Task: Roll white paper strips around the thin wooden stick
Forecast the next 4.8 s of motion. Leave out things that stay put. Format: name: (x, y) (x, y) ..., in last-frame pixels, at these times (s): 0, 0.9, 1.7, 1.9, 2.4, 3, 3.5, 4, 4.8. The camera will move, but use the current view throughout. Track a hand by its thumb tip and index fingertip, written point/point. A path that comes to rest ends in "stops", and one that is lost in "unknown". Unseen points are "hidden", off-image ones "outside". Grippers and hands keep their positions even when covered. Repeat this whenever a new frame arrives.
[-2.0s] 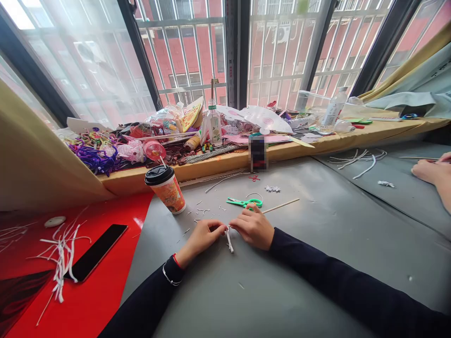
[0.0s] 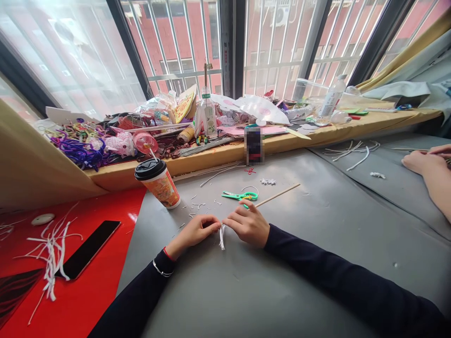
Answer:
thin wooden stick: (261, 204) (263, 204) (269, 229) (266, 219) (268, 222) (267, 224) (263, 226) (261, 225) (264, 220)

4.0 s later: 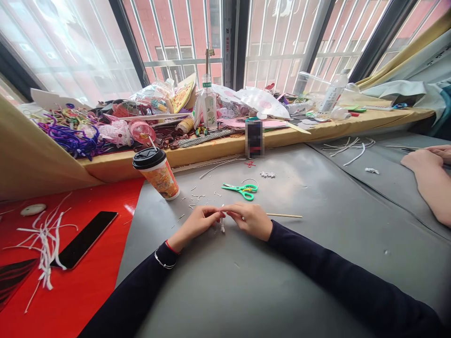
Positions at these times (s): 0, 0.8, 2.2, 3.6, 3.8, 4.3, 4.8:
thin wooden stick: (262, 214) (265, 210) (265, 212) (268, 209) (267, 209) (265, 211) (266, 201)
left hand: (224, 213)/(226, 218) (224, 213)/(225, 220) (228, 217)/(230, 223) (227, 212)/(228, 213) (226, 212)/(226, 220) (227, 217)/(224, 228) (222, 213)/(226, 221)
right hand: (230, 213)/(220, 210) (233, 212)/(222, 209) (228, 213)/(223, 209) (230, 213)/(225, 211) (229, 215)/(226, 211) (231, 221)/(228, 219) (235, 213)/(235, 212)

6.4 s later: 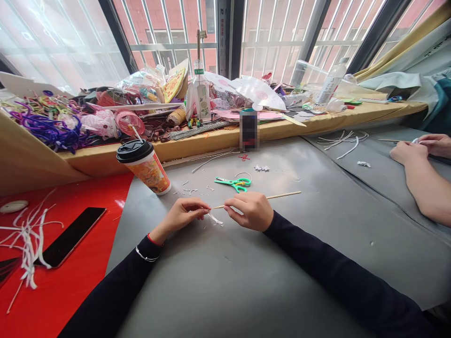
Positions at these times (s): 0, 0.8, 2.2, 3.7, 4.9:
left hand: (208, 212)/(211, 212) (206, 210)/(211, 207) (207, 205)/(211, 211) (213, 210)/(210, 221) (213, 211)/(213, 219)

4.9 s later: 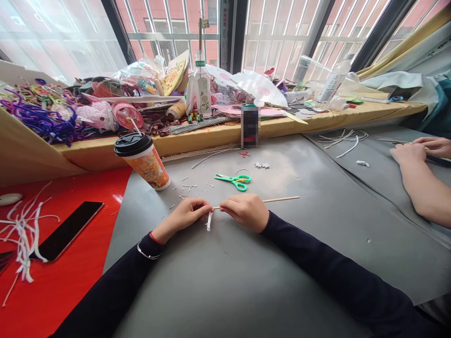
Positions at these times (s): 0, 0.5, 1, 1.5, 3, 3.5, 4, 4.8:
left hand: (213, 207)/(212, 215) (213, 207)/(213, 215) (213, 208)/(212, 215) (212, 205)/(214, 211) (211, 207)/(213, 206) stops
right hand: (222, 208)/(224, 207) (222, 209)/(224, 208) (222, 208)/(224, 207) (224, 206)/(224, 205) (224, 206)/(224, 205) (225, 204)/(223, 204) (223, 205)/(222, 203) (223, 202)/(211, 198)

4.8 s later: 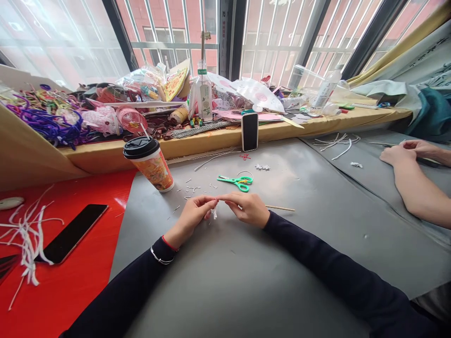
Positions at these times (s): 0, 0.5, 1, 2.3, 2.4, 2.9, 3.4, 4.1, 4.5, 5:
white paper strip piece: (214, 210) (213, 209) (212, 207) (218, 209) (218, 208) (216, 209) (217, 205) (218, 210) (219, 210) (222, 212)
left hand: (218, 201)/(220, 203) (217, 201)/(218, 204) (210, 198)/(209, 210) (216, 200)/(219, 206) (217, 200)/(219, 204) (217, 200)/(219, 202) (220, 204)/(222, 206) (224, 206)/(223, 207) (224, 207)/(223, 208) (226, 211)/(224, 214)
right hand: (229, 202)/(217, 198) (232, 203)/(216, 198) (230, 202)/(213, 199) (220, 201)/(215, 198) (220, 200)/(215, 197) (220, 201)/(215, 198) (222, 203)/(216, 199) (224, 202)/(220, 202) (224, 204)/(223, 200) (225, 206)/(224, 204)

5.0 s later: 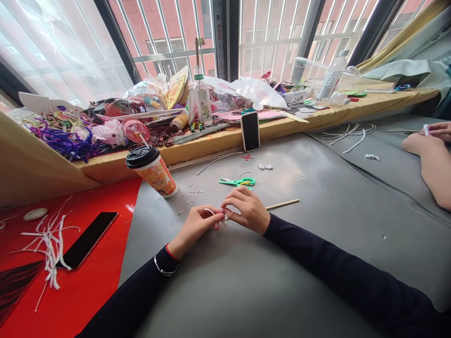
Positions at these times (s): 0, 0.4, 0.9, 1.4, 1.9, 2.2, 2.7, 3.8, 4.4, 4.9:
thin wooden stick: (264, 208) (264, 208) (264, 208) (263, 208) (258, 206) (257, 205) (258, 204) (254, 191) stops
white paper strip piece: (222, 217) (222, 217) (218, 209) (203, 199) (209, 208) (210, 209) (210, 209) (220, 217) stops
left hand: (225, 215)/(224, 218) (224, 215)/(224, 221) (220, 209)/(219, 203) (207, 200)/(206, 198) (213, 201)/(210, 200) (212, 202)/(211, 198) (212, 201)/(212, 200) (216, 206)/(217, 217) stops
right hand: (224, 210)/(223, 209) (225, 210)/(221, 209) (225, 208)/(223, 206) (232, 218)/(234, 213) (231, 203)/(223, 199) (229, 204)/(223, 200) (230, 203)/(224, 200) (228, 204)/(226, 203) stops

